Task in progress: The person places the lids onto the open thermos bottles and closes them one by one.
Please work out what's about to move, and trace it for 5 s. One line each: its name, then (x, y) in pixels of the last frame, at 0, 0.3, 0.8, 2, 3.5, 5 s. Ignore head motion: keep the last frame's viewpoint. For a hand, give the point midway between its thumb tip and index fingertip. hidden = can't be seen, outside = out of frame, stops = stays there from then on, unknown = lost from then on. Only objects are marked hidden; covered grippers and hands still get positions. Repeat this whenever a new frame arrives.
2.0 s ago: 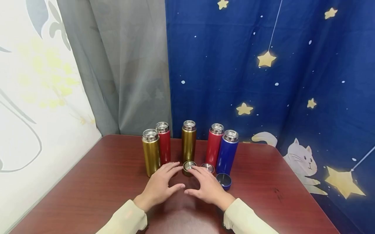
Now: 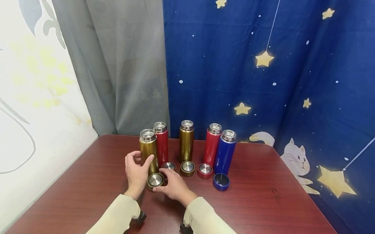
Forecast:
gold thermos bottle: (149, 151) (149, 151) (149, 151) (148, 156) (151, 160) (152, 164)
gold lid with steel top: (156, 182) (155, 182) (154, 182) (160, 181) (167, 152) (158, 140)
left hand: (142, 154) (143, 151) (145, 150) (144, 153) (148, 157) (149, 160)
right hand: (152, 180) (150, 182) (149, 184) (156, 182) (166, 154) (152, 140)

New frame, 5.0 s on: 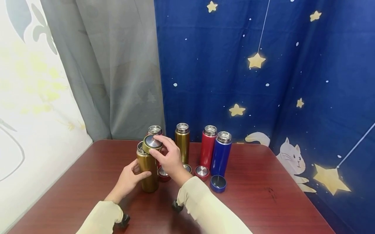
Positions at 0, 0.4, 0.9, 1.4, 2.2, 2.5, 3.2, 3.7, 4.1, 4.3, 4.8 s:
gold thermos bottle: (148, 168) (148, 168) (148, 169) (148, 170) (147, 171) (146, 173) stops
gold lid with steel top: (152, 144) (148, 143) (144, 146) (144, 146) (144, 147) (143, 147) (143, 149) stops
left hand: (145, 164) (145, 165) (145, 165) (143, 162) (143, 157) (143, 157) (142, 159) stops
right hand: (147, 144) (143, 142) (140, 146) (140, 147) (137, 149) (136, 148) (139, 148) (137, 150) (136, 151) (135, 152) (138, 149)

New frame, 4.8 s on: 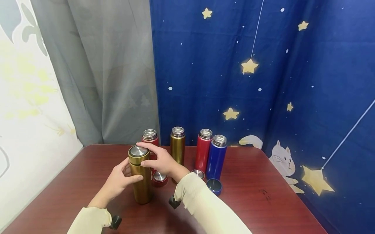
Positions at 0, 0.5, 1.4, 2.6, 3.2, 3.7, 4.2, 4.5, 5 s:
right hand: (134, 153) (133, 155) (132, 155) (132, 157) (135, 155) (133, 158) (134, 156) (137, 155) (143, 156)

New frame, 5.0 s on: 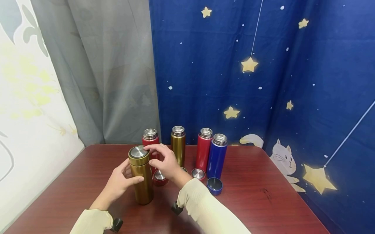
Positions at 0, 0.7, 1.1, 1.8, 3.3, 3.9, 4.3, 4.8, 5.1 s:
right hand: (144, 155) (137, 155) (134, 158) (138, 152) (132, 156) (131, 157) (129, 157) (128, 156) (132, 154)

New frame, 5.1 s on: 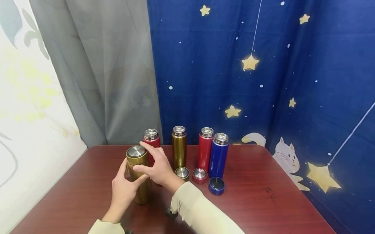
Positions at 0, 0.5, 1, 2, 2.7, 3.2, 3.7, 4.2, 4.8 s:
gold thermos bottle: (141, 181) (135, 176) (132, 174) (122, 173) (119, 173) stops
gold lid with steel top: (137, 155) (132, 153) (128, 152) (118, 150) (113, 150) stops
red lid with steel top: (159, 178) (159, 178) (159, 178) (160, 178) (160, 180) (159, 183) (161, 186) (164, 188) (166, 190)
left hand: (134, 165) (130, 164) (126, 162) (115, 161) (112, 160) (109, 160) (106, 162) (134, 162) (143, 154)
right hand: (133, 155) (149, 164) (152, 169) (152, 178) (153, 184) (154, 186) (157, 189) (159, 191) (160, 193)

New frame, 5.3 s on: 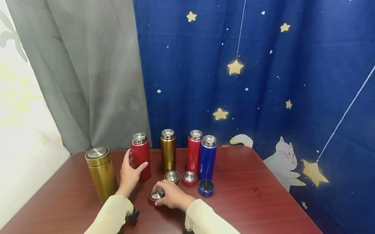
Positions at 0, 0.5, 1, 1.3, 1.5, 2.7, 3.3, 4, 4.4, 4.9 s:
red thermos bottle: (141, 157) (141, 157) (141, 159) (141, 160) (142, 161) (142, 165) (142, 166) (144, 169) (146, 171) (146, 172)
red lid with steel top: (156, 196) (157, 195) (158, 194) (157, 191) (156, 187) (156, 162) (151, 149) (147, 144) (145, 145) (144, 147)
left hand: (134, 156) (135, 157) (136, 159) (136, 159) (136, 160) (136, 164) (137, 165) (139, 167) (140, 168) (141, 169)
right hand: (150, 199) (152, 200) (153, 199) (151, 193) (150, 187) (153, 161) (148, 148) (142, 145) (138, 145) (137, 148)

